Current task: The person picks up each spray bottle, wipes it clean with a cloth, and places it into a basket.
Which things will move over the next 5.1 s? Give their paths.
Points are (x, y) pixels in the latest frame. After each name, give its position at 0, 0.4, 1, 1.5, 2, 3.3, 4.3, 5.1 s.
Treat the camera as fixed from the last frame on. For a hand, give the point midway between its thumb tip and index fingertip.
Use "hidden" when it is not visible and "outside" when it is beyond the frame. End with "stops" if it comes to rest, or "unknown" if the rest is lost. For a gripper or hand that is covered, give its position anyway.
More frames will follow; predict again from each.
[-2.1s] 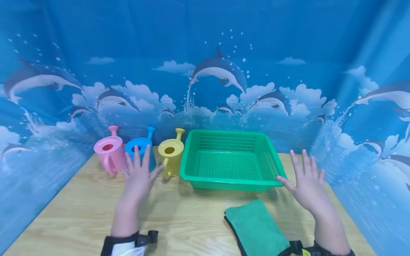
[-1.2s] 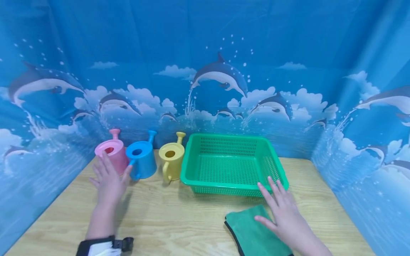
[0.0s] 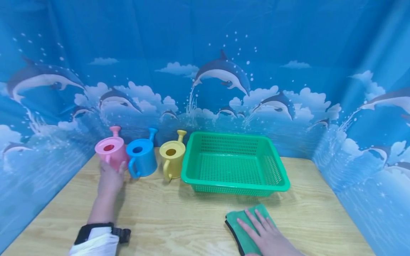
pink toy watering can: (112, 153) (112, 153) (112, 153) (113, 154) (112, 153) (113, 154) (112, 155) (104, 154)
green cloth with black edging: (252, 232) (252, 232) (252, 232) (254, 231) (251, 230) (250, 227) (251, 223) (249, 219)
left hand: (109, 161) (110, 162) (109, 167) (109, 166) (109, 165) (109, 164) (104, 159) (88, 156)
right hand: (239, 235) (238, 232) (237, 229) (238, 227) (235, 226) (233, 228) (243, 220) (243, 214)

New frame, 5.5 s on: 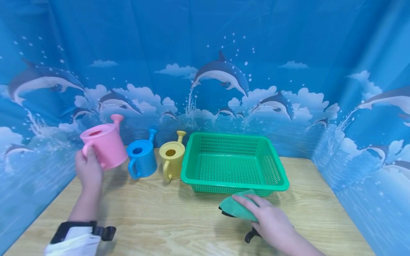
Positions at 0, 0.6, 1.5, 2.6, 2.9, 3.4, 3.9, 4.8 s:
pink toy watering can: (106, 145) (139, 144) hidden (233, 174) (233, 174) (232, 173) (227, 166) (220, 160)
green cloth with black edging: (246, 210) (252, 199) hidden (259, 175) (252, 176) (250, 174) (243, 165) (238, 171)
left hand: (90, 148) (119, 145) unknown
right hand: (242, 210) (251, 195) unknown

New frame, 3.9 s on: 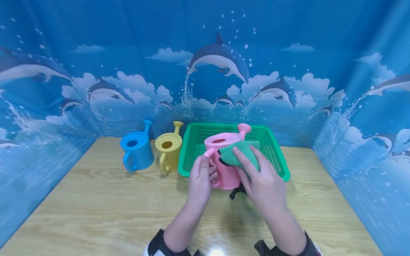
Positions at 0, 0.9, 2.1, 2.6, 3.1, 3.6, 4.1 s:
pink toy watering can: (225, 161) (218, 155) (215, 154) (217, 155) (213, 152) (214, 152) (215, 156)
green cloth with black edging: (242, 161) (236, 167) (233, 164) (232, 156) (233, 167) (237, 178) (237, 167)
left hand: (209, 159) (200, 155) (201, 156) (204, 156) (197, 155) (194, 155) (197, 158)
right hand: (233, 158) (228, 170) (223, 160) (223, 154) (223, 167) (230, 177) (229, 160)

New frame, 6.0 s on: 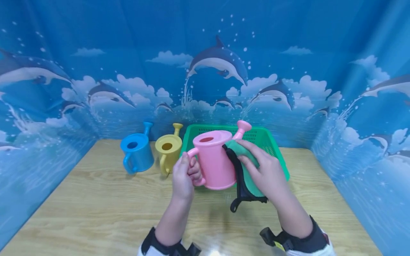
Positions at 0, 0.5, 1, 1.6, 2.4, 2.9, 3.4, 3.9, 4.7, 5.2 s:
pink toy watering can: (215, 159) (215, 159) (209, 154) (219, 160) (209, 153) (217, 158) (215, 157) (212, 155) (216, 157) (212, 156)
green cloth with black edging: (247, 172) (248, 172) (248, 189) (253, 166) (248, 181) (252, 169) (251, 166) (248, 179) (253, 169) (251, 181)
left hand: (188, 159) (186, 159) (178, 157) (187, 161) (174, 157) (182, 161) (180, 159) (175, 157) (180, 159) (176, 157)
right hand: (236, 150) (236, 151) (235, 167) (247, 140) (240, 156) (246, 144) (244, 143) (242, 156) (246, 146) (244, 158)

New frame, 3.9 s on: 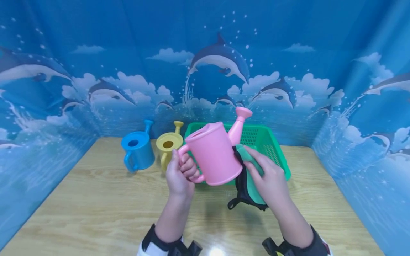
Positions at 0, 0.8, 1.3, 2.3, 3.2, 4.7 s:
green cloth with black edging: (250, 178) (255, 167) (252, 180) (268, 179) (271, 180) (275, 179)
left hand: (177, 155) (181, 157) (178, 155) (174, 154) (182, 159) (203, 165)
right hand: (243, 155) (248, 144) (245, 156) (264, 157) (268, 156) (273, 155)

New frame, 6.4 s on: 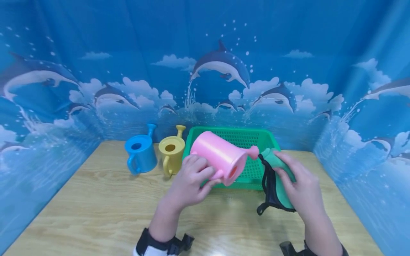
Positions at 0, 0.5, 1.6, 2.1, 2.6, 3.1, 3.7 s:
pink toy watering can: (219, 157) (223, 161) (224, 163) (228, 169) (227, 169) (220, 163) (233, 172)
green cloth with black edging: (277, 181) (262, 156) (257, 155) (237, 146) (240, 147) (253, 155) (239, 146)
left hand: (217, 179) (220, 183) (228, 185) (231, 189) (229, 187) (225, 183) (233, 192)
right hand: (272, 158) (253, 150) (239, 162) (217, 169) (221, 170) (237, 164) (223, 167)

